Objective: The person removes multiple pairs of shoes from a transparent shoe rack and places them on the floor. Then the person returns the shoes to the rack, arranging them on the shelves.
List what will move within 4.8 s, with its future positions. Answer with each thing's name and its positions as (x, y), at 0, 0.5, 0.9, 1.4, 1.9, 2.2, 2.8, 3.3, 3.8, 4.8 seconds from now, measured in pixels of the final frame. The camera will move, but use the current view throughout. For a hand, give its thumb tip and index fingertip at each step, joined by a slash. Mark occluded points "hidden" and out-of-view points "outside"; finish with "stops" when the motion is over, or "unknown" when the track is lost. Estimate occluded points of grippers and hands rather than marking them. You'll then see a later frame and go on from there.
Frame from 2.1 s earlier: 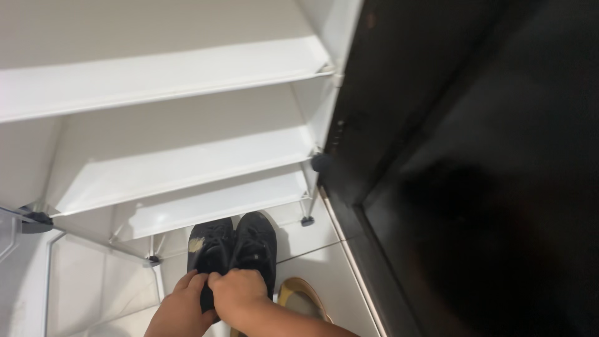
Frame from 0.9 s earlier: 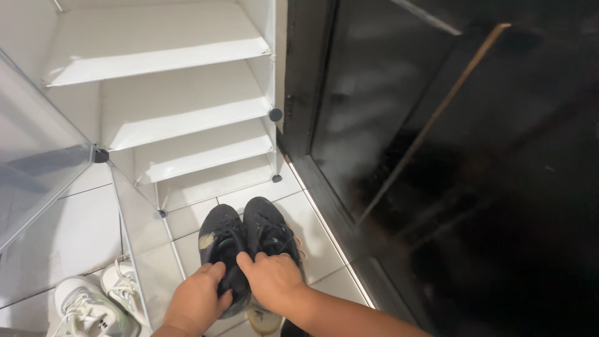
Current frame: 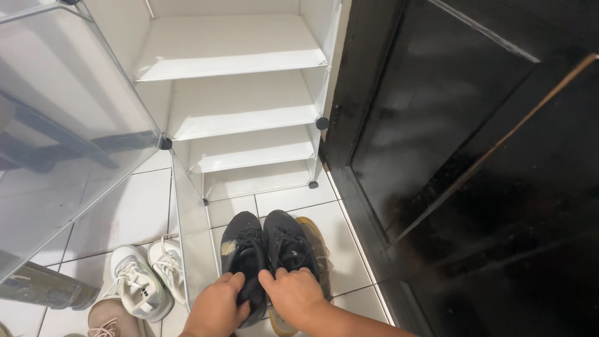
black sneaker with a pale patch: (243, 259) (241, 237) (241, 217) (233, 208) (216, 193) (203, 195) (169, 247) (149, 294) outside outside
plain black sneaker: (290, 253) (284, 229) (283, 210) (277, 200) (267, 189) (258, 188) (228, 223) (221, 291) outside outside
left hand: (246, 306)/(241, 284) (251, 278)/(244, 262) (250, 259)/(244, 242) (251, 259)/(245, 235) (230, 250)/(224, 231) (220, 259)/(214, 238) (195, 325)/(184, 299) outside outside outside
right hand: (277, 292)/(273, 280) (269, 267)/(268, 258) (270, 249)/(266, 239) (263, 242)/(253, 227) (257, 243)/(242, 223) (245, 244)/(234, 229) (214, 294)/(202, 281) outside outside outside

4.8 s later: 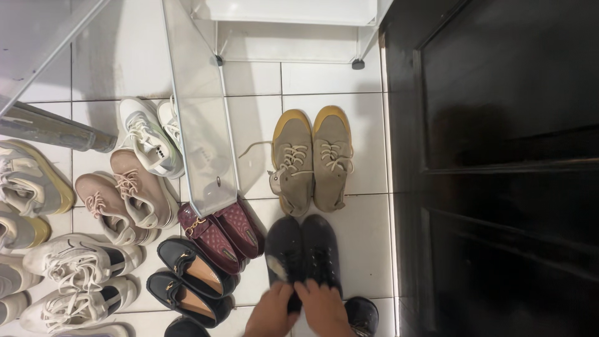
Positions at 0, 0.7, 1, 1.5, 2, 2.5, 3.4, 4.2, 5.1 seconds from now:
black sneaker with a pale patch: (285, 256) (289, 269) stops
plain black sneaker: (321, 255) (329, 271) stops
left hand: (293, 317)/(290, 290) (304, 251)/(297, 210) (327, 192)/(317, 128) (305, 94)/outside unknown
right hand: (306, 304)/(299, 281) (307, 253)/(306, 218) (334, 196)/(344, 146) (414, 105)/outside unknown

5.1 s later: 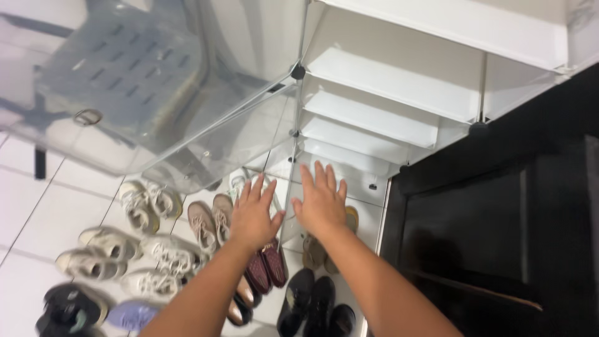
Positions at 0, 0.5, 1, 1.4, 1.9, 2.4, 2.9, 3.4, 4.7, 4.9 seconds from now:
white and green sneaker: (239, 183) (239, 183) (239, 183) (244, 195) (235, 203) (253, 193) (340, 118) outside outside outside
white and green sneaker: (270, 190) (270, 190) (270, 190) (269, 199) (264, 207) (292, 195) (399, 136) (544, 21) outside outside
left hand: (282, 218)/(272, 185) (254, 226)/(249, 202) (257, 225)/(253, 208) (253, 222)/(251, 217) (251, 233)/(242, 216) (262, 227)/(252, 208) (324, 177)/(309, 146) (445, 76)/(445, 29) (425, 73)/(441, 21) (355, 112)/(360, 78)
right hand: (294, 207)/(303, 170) (261, 226)/(266, 205) (269, 232)/(273, 218) (277, 228)/(276, 226) (270, 240)/(268, 232) (290, 232)/(290, 223) (366, 199)/(372, 180) (472, 97)/(485, 77) (466, 85)/(513, 42) (400, 119)/(420, 89)

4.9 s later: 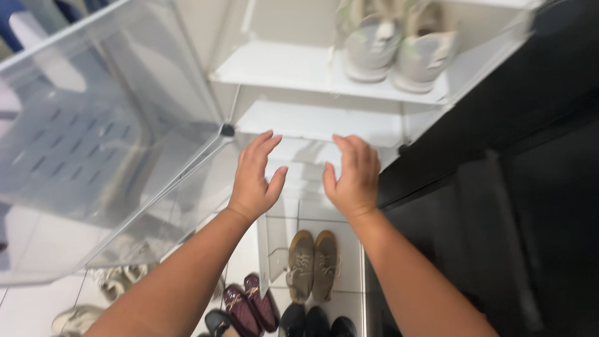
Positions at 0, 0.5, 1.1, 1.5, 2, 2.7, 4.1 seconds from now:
dusty pink sneaker: (181, 282) (181, 282) (188, 276) (195, 281) (202, 270) (242, 229) (237, 44)
dusty pink sneaker: (200, 255) (200, 255) (212, 263) (219, 269) (228, 264) (288, 220) (312, 57)
left hand: (283, 169)/(278, 138) (219, 258)/(215, 241) (210, 302)/(202, 285) (210, 308)/(209, 302) (213, 302)/(213, 296) (254, 261)/(251, 252) (234, 73)/(240, 47)
right hand: (329, 165)/(336, 137) (234, 261)/(227, 242) (226, 289)/(222, 283) (236, 298)/(232, 296) (244, 302)/(236, 296) (292, 272)/(290, 264) (317, 90)/(319, 75)

